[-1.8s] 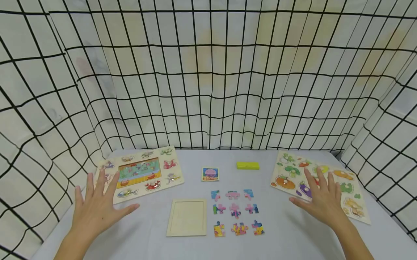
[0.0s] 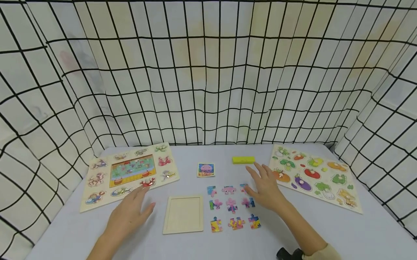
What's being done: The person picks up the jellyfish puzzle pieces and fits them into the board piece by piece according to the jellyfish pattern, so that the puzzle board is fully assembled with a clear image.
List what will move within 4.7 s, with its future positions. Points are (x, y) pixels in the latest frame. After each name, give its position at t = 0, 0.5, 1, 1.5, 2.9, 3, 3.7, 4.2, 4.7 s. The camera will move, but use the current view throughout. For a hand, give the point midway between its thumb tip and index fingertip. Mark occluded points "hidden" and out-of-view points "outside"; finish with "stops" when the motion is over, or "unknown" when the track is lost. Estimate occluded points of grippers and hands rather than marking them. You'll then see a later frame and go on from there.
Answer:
blue and pink corner jigsaw piece: (212, 191) (212, 191) (212, 191) (211, 190) (209, 190) (209, 190) (196, 194) (187, 198) (178, 200)
left hand: (145, 194) (161, 206) (165, 215) (164, 219) (165, 215) (164, 214) (164, 212) (161, 210) (160, 210)
right hand: (237, 177) (220, 180) (206, 185) (202, 189) (203, 184) (202, 184) (190, 189) (180, 193) (172, 196)

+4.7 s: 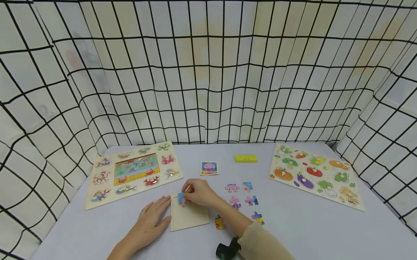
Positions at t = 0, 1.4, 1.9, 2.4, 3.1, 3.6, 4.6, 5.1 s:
right hand: (176, 194) (173, 195) (172, 197) (173, 197) (183, 189) (202, 184) (230, 186) (232, 188)

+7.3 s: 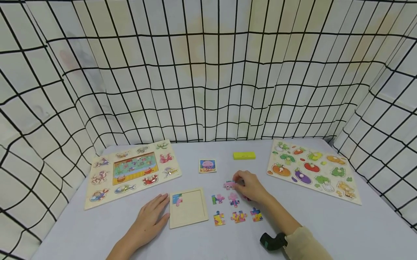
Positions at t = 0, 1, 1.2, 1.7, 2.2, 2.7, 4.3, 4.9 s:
pink jellyfish face jigsaw piece: (230, 185) (218, 183) (212, 185) (198, 188) (188, 192) (185, 196) stops
right hand: (225, 183) (212, 179) (207, 180) (193, 185) (184, 188) (182, 192) (176, 198) (176, 197)

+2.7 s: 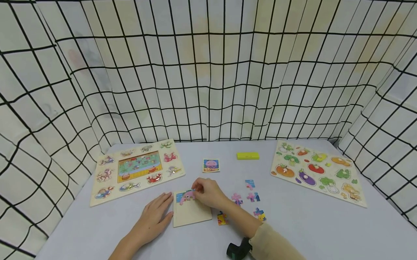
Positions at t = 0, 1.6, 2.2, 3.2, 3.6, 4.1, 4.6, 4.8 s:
right hand: (186, 191) (180, 197) (180, 196) (182, 190) (198, 181) (220, 176) (238, 178) (241, 182)

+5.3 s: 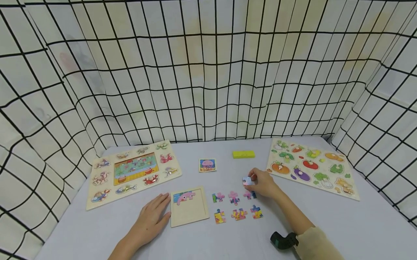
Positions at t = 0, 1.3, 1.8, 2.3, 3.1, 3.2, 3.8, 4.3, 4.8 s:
light blue corner jigsaw piece with pink patch: (247, 181) (227, 180) (212, 186) (202, 189) (197, 191) stops
right hand: (239, 181) (221, 176) (206, 181) (196, 185) (189, 191) stops

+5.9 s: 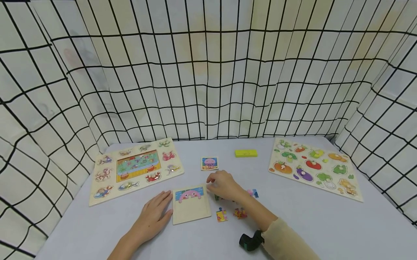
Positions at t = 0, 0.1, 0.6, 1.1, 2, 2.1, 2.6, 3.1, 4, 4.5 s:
green and pink edge jigsaw piece: (217, 198) (217, 198) (217, 198) (219, 195) (218, 196) (218, 195) (217, 194) (209, 192) (192, 198) (184, 202)
right hand: (199, 185) (201, 185) (210, 191) (212, 195) (211, 193) (211, 193) (210, 191) (204, 189) (186, 194) (177, 198)

